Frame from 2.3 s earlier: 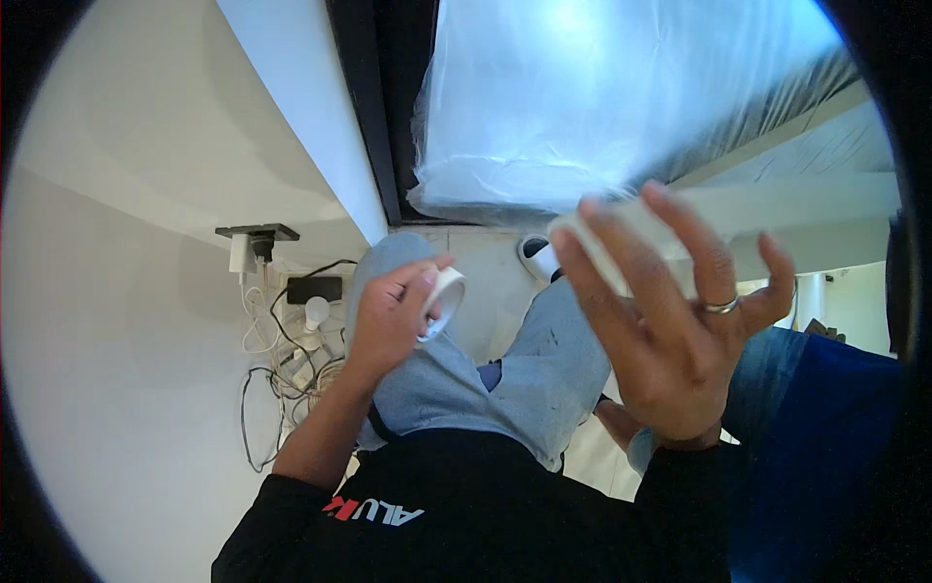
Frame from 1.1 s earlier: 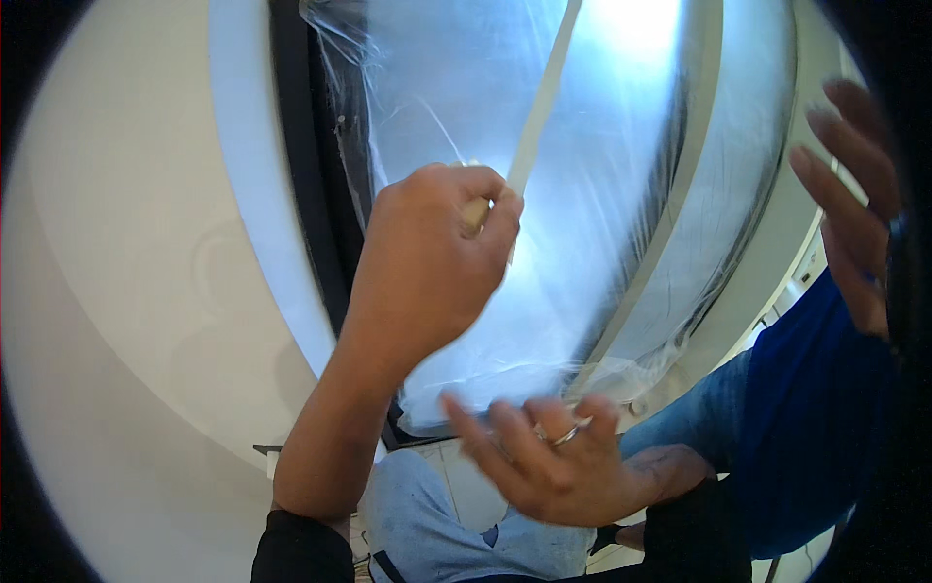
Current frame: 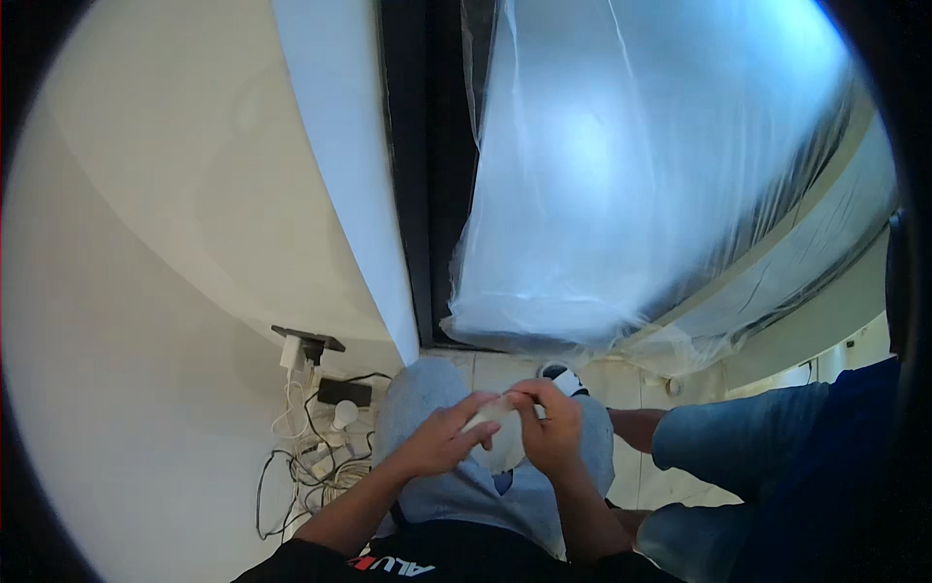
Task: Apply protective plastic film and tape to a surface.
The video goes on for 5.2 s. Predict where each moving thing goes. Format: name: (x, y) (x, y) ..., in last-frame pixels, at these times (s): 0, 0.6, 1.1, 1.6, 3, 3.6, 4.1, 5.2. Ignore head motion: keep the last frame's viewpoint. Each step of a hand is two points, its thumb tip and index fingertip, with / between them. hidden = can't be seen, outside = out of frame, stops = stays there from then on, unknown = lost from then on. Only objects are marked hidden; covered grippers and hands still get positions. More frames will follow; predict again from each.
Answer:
masking tape roll: (497, 431) (488, 434) (489, 406) (492, 355) (473, 109) (454, 135) (435, 132) (432, 140)
short strip of masking tape: hidden hidden hidden hidden (627, 24) (456, 8) (473, 10) outside
translucent plastic film sheet: (633, 160) (633, 160) (633, 160) (633, 160) (693, 15) (708, 40) (709, 31) (730, 35)
left hand: (495, 420)/(495, 402) (491, 422)/(481, 422) (473, 397)/(458, 397) (534, 367)/(530, 364) (489, 71)/(496, 90) (465, 87)/(473, 97) (447, 85)/(453, 89) (445, 89)/(450, 94)
right hand: (511, 399)/(513, 396) (508, 421)/(515, 391) (492, 398)/(492, 389) (566, 369)/(555, 352) (631, 11)/(625, 6) outside (486, 0)/outside outside

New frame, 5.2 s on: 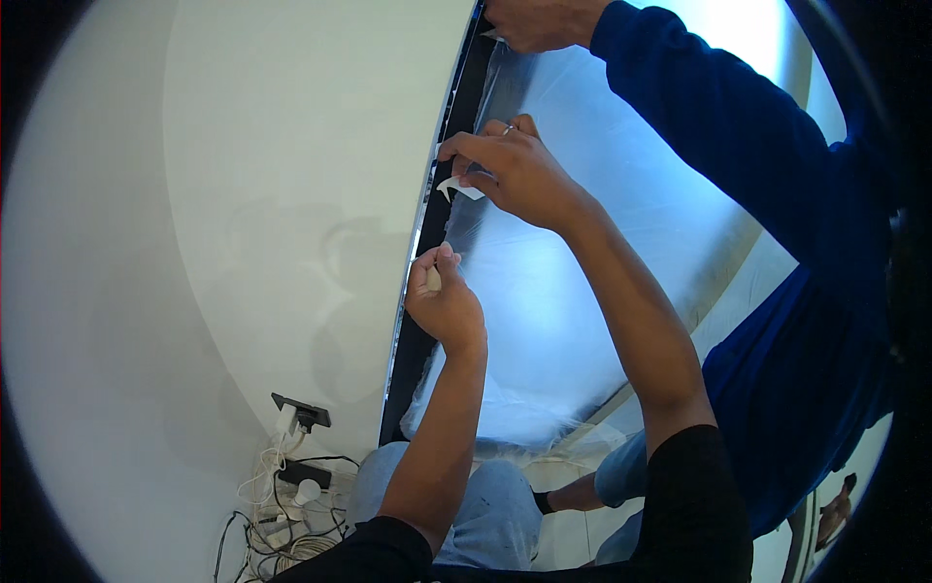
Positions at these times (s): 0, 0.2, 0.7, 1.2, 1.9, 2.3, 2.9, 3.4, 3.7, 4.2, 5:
masking tape roll: (433, 277) (434, 277) (428, 277) (433, 276) (433, 280) (422, 311) (411, 424) (409, 441) (407, 448) (402, 444) (406, 451)
short strip of masking tape: (459, 187) (461, 187) (456, 194) (449, 184) (451, 174) (449, 177) (454, 176) (463, 173) (459, 176) (460, 173) (463, 168)
translucent plastic film sheet: (619, 211) (613, 214) (608, 209) (607, 212) (585, 209) (591, 220) stops
left hand: (446, 245)/(447, 248) (447, 244)/(447, 248) (443, 244)/(444, 247) (446, 245)/(447, 248) (450, 248)/(451, 253) (447, 288)/(433, 276) (435, 416)/(433, 408) (432, 435)/(430, 431) (430, 441)/(427, 435) stops
right hand: (465, 178)/(451, 161) (468, 172)/(448, 162) (465, 183)/(448, 163) (469, 185)/(451, 181) (468, 188)/(440, 182) (463, 178)/(437, 178) (465, 198)/(441, 189) (448, 223)/(434, 183) (458, 219)/(446, 184) (449, 214)/(442, 171) (446, 208)/(439, 170)

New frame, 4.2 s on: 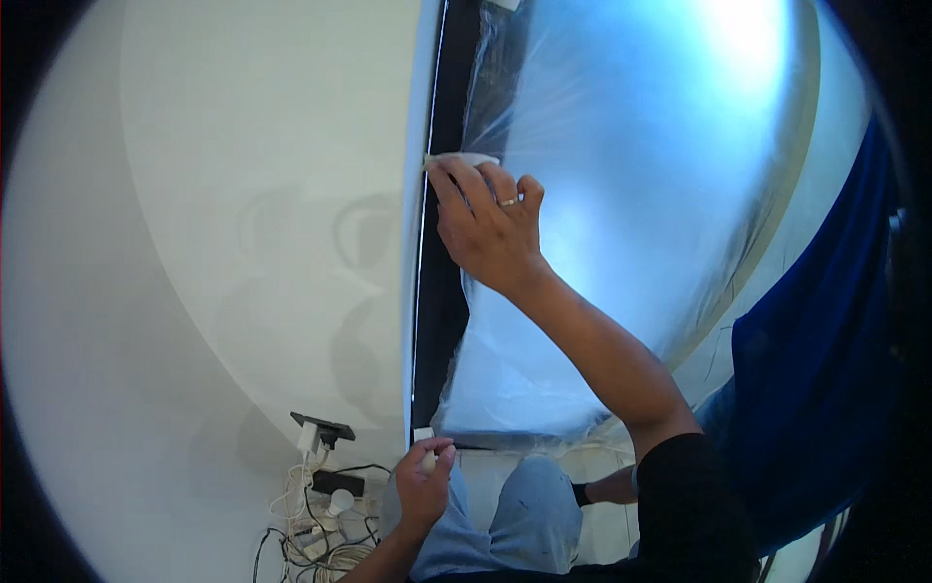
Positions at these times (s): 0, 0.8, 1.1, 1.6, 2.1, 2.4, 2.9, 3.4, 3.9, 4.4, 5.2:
masking tape roll: (428, 458) (434, 463) (429, 452) (431, 452) (429, 464) (449, 489) (333, 407) (396, 371) (390, 383) (385, 395) (377, 412)
left hand: (451, 449)/(449, 444) (454, 454)/(451, 446) (446, 446)/(442, 437) (448, 445)/(445, 438) (456, 473)/(431, 438) (465, 506)/(442, 463) (399, 363)/(353, 347) (416, 343)/(363, 334) (377, 372)/(330, 362) (423, 346)/(367, 340) (418, 349)/(361, 344)
right hand: (456, 208)/(441, 161) (452, 201)/(438, 160) (441, 207)/(429, 169) (439, 222)/(435, 170) (461, 343)/(459, 310) (470, 474)/(464, 466) (407, 241)/(428, 236) (425, 328)/(438, 324) (418, 420)/(428, 414) (430, 433)/(429, 434) (450, 423)/(443, 419)

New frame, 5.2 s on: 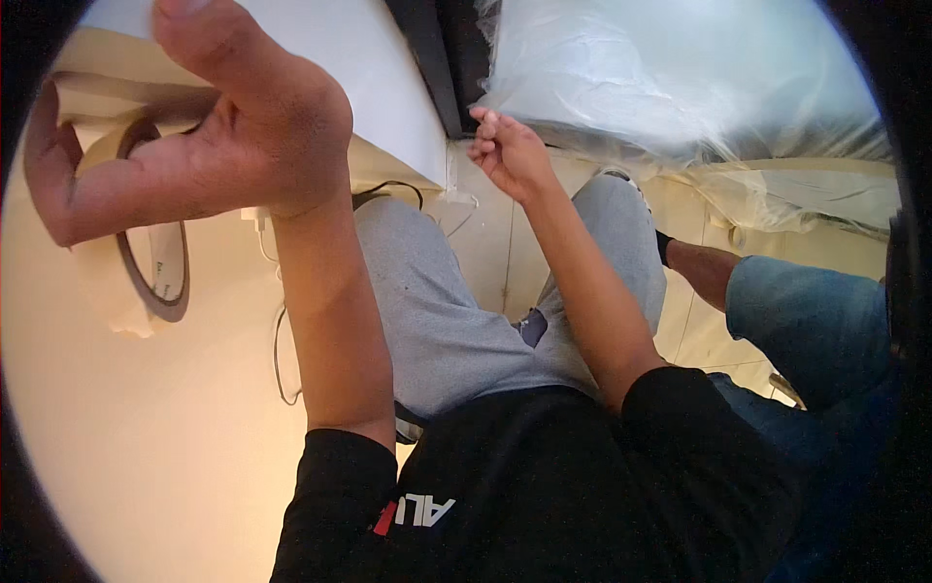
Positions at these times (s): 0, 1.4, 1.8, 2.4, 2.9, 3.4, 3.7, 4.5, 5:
masking tape roll: (134, 230) hidden (105, 206) (103, 297) (107, 270) (135, 195) (141, 194) (483, 233) (566, 230)
left hand: outside/(59, 103) (469, 3)/outside unknown
right hand: (486, 122)/(475, 115) (464, 139)/(463, 135) (455, 125)/(468, 122) (437, 62)/(474, 63) (581, 29)/(573, 34) (653, 122)/(625, 98) (669, 148)/(643, 113) (649, 442)/(657, 396) (574, 274)/(582, 234)

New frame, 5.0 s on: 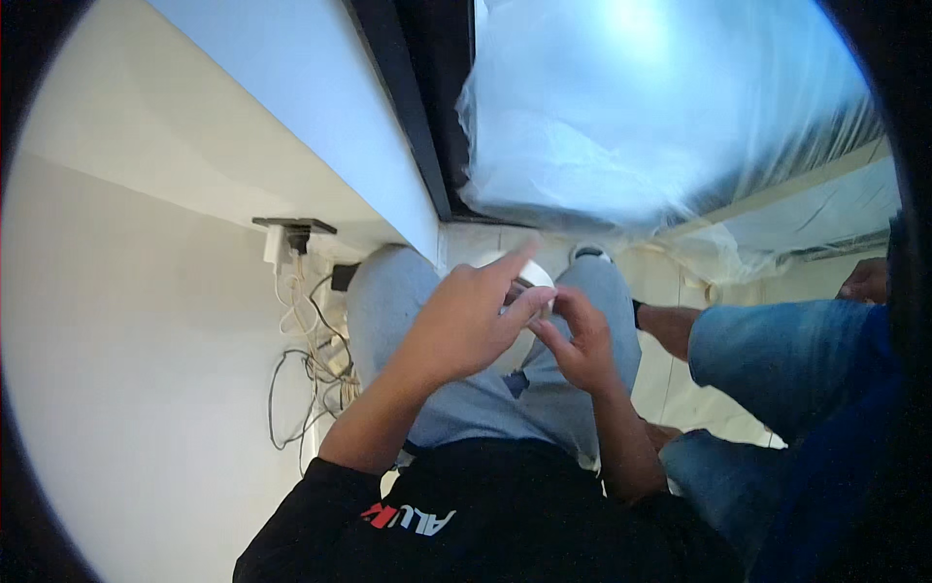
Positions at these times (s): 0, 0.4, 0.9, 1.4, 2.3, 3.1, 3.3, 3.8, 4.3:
masking tape roll: (520, 287) (558, 294) (570, 296) (574, 313) (575, 336) (587, 303) (583, 293) (509, 246) (480, 281)
right hand: (530, 325)/(536, 292) (573, 319)/(579, 302) (584, 322)/(589, 303) (589, 337)/(594, 317) (599, 355)/(606, 335) (599, 319)/(605, 311) (596, 308)/(601, 300) (514, 287)/(529, 267) (506, 280)/(509, 243)

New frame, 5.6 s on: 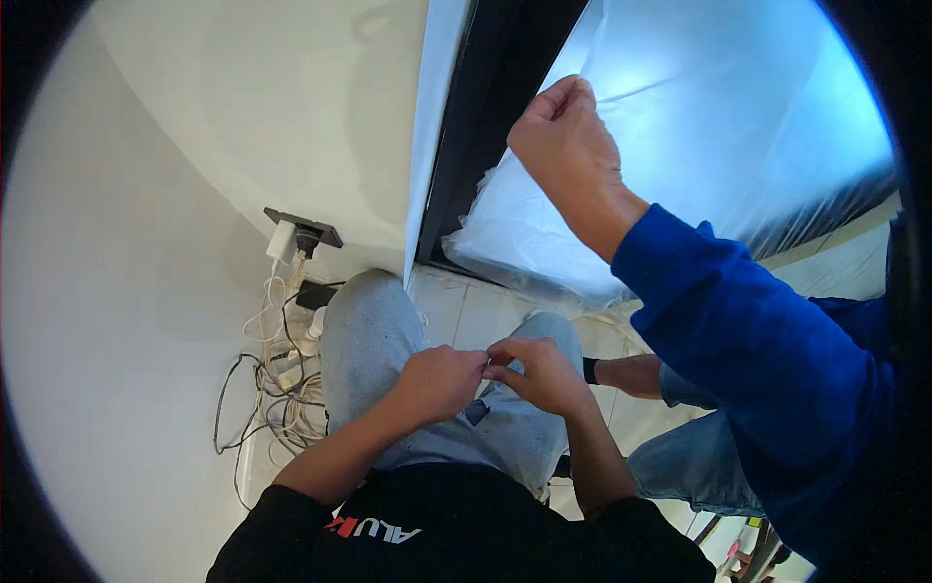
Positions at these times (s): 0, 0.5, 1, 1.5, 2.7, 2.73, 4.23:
masking tape roll: hidden hidden (418, 295) (467, 258) (475, 134) (482, 131) (475, 267)
short strip of masking tape: hidden hidden hidden (580, 119) (529, 78) (537, 74) hidden
translucent plastic film sheet: (684, 131) (684, 131) (684, 131) (684, 131) (631, 188) (639, 188) (701, 145)
left hand: (483, 369)/(473, 370) (484, 368)/(474, 365) (463, 301)/(465, 298) (491, 261)/(483, 226) (534, 96)/(536, 99) (537, 91)/(539, 95) (516, 267)/(513, 266)
right hand: (498, 363)/(502, 341) (499, 366)/(498, 361) (581, 152)/(578, 136) (580, 122)/(558, 93) (551, 66)/(545, 52) (553, 61)/(549, 51) (508, 27)/(541, 26)

